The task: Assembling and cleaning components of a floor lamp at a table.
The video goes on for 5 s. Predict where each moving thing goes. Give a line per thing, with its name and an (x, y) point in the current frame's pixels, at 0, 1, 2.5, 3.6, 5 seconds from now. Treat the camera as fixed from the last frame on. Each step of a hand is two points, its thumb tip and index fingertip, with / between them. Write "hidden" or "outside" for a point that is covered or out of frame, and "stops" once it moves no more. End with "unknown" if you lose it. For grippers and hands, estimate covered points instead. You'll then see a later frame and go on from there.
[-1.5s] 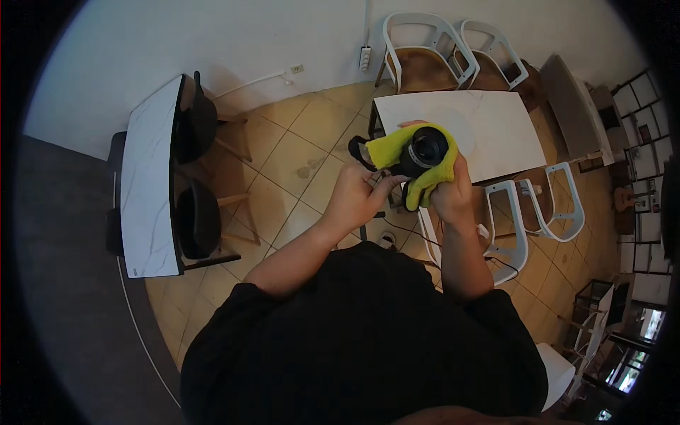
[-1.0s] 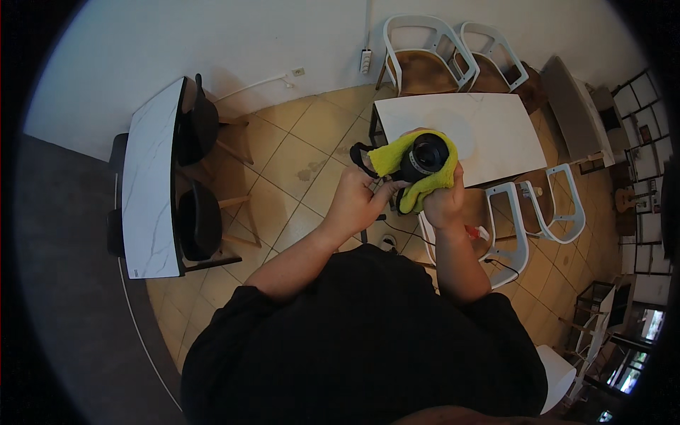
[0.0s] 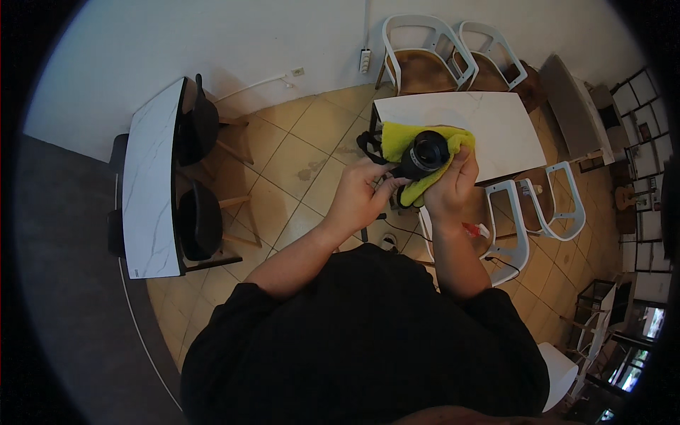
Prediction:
black floor lamp stand: (418, 161) (414, 183) (425, 169) (431, 177) (358, 162)
yellow-green cleaning cloth: (433, 173) (427, 195) (404, 201) (410, 178) (358, 197)
left hand: (400, 184)/(404, 170) (400, 199)/(403, 187) (408, 184)/(406, 169) (416, 194)/(415, 173) (370, 173)/(375, 164)
right hand: (462, 151)/(434, 124) (443, 191)/(419, 165) (436, 192)/(420, 170) (408, 185)/(406, 179) (361, 198)/(361, 190)

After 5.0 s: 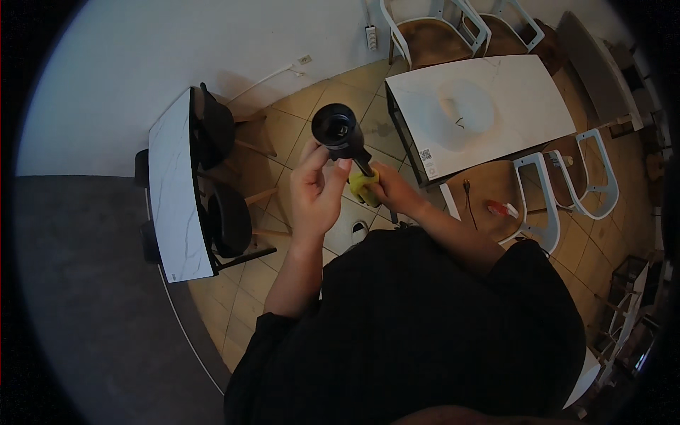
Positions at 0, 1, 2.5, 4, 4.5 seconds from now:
black floor lamp stand: (346, 147) (360, 161) (363, 168) (365, 160) (362, 163)
left hand: (346, 159)/(351, 147) (348, 178)/(356, 165) (352, 187)/(358, 177) (349, 175)/(354, 162) (349, 179)/(354, 165)
right hand: (366, 186)/(366, 177) (375, 197)/(374, 188) (375, 199)/(374, 191) (370, 196)/(368, 184) (368, 194)/(366, 181)

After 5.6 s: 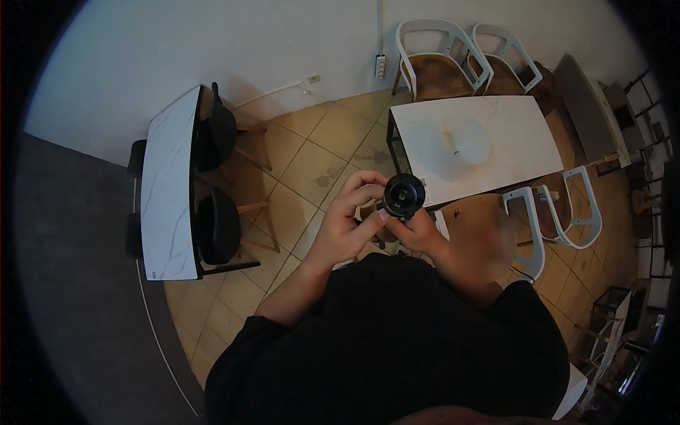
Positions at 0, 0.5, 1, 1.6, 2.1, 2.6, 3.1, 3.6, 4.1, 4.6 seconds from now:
black floor lamp stand: (401, 204) (397, 202) (393, 197) (385, 179) (385, 173) (398, 184) (402, 186) (401, 171) (397, 160) (401, 166)
yellow-green cleaning cloth: (378, 223) (381, 227) (381, 223) (377, 213) (376, 208) (387, 208) (388, 217) (388, 207) (379, 209) (411, 208)
left hand: (387, 216)/(392, 199) (383, 212)/(388, 197) (382, 209)/(387, 195) (373, 191)/(378, 178) (371, 186)/(379, 175) (384, 197)/(390, 182) (386, 199)/(391, 184) (385, 186)/(392, 169) (386, 172)/(396, 161) (386, 174)/(396, 162)
right hand: (381, 221)/(375, 202) (378, 220)/(373, 203) (378, 218)/(373, 204) (378, 211)/(374, 202) (376, 209)/(372, 194) (383, 206)/(380, 192) (381, 207)/(376, 192) (384, 201)/(379, 191) (386, 208)/(382, 199) (416, 214)/(413, 202)

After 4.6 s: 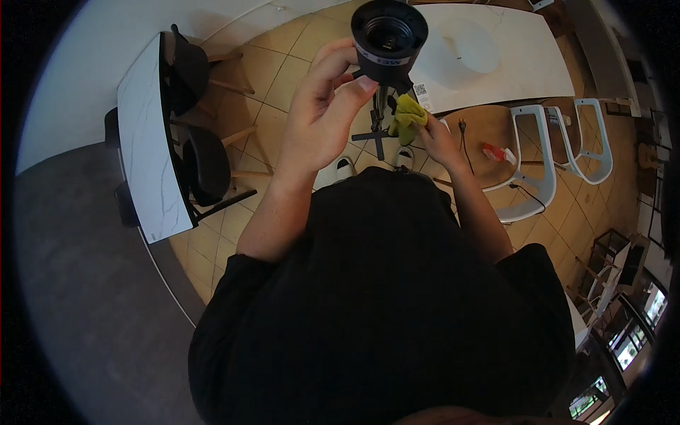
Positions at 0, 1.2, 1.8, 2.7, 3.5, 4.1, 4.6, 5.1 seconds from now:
black floor lamp stand: (386, 68) (416, 62) (378, 53) (344, 64) outside outside outside outside
yellow-green cleaning cloth: (408, 117) (380, 122) (329, 158) (460, 167) (553, 151) (481, 133) (486, 130) (480, 134)
left hand: (365, 80)/(378, 64) (388, 81)/(394, 54) (355, 51)/(402, 47) (354, 85)/(365, 66) outside outside outside outside
right hand: (415, 124)/(410, 110) (412, 110)/(408, 92) (408, 100)/(403, 65) (481, 150)/(472, 132) (541, 153)/(534, 140) (469, 138)/(472, 136) (470, 143)/(473, 136) (469, 146)/(480, 145)

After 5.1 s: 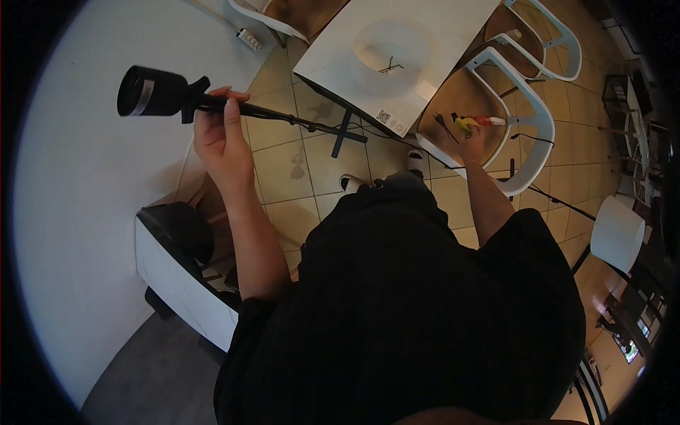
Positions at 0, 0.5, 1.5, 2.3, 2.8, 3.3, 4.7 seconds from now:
black floor lamp stand: (218, 104) (226, 89) (265, 166) (250, 161) (222, 132) (280, 75) (191, 86)
yellow-green cleaning cloth: (465, 125) (456, 140) hidden hidden (435, 114) stops
white light bulb: hidden hidden hidden (392, 79) (368, 4) outside (141, 57)
left hand: (230, 102)/(228, 89) (234, 91)/(235, 76) (187, 205)/(205, 219) (206, 186)/(215, 197) (252, 121)/(254, 114) (278, 100)/(275, 83) (219, 78)/(178, 43)
right hand: (463, 133)/(470, 125) (457, 143)/(461, 138) (396, 85)/(397, 81) (393, 84)/(397, 75) (374, 6)/outside unknown

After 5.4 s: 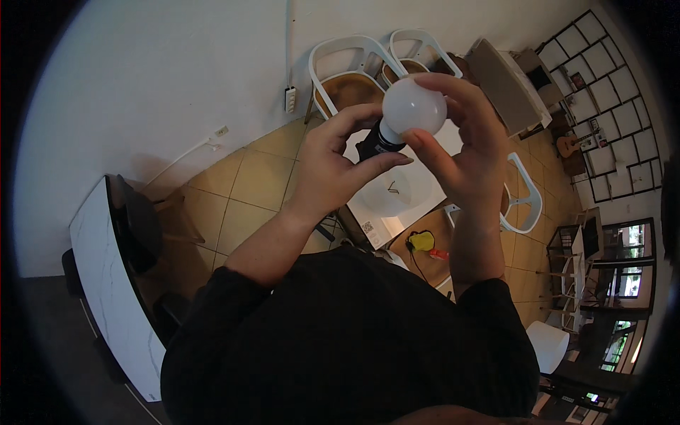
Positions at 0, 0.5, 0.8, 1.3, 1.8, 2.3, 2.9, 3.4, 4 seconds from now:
black floor lamp stand: (373, 147) (373, 146) (370, 144) (371, 143) (369, 135) (368, 132) (367, 128) (360, 109) (355, 98)
white light bulb: (411, 110) (412, 110) (407, 108) (406, 103) (403, 98) (404, 97) (397, 90) (428, 67) (429, 69)
right hand: (407, 136)/(438, 79) (419, 130)/(433, 71) (420, 130)/(419, 73) (418, 125)/(443, 59) (449, 115)/(445, 58) (467, 112)/(445, 62) (457, 115)/(452, 52) (393, 94)/(446, 19) (398, 121)/(432, 27)

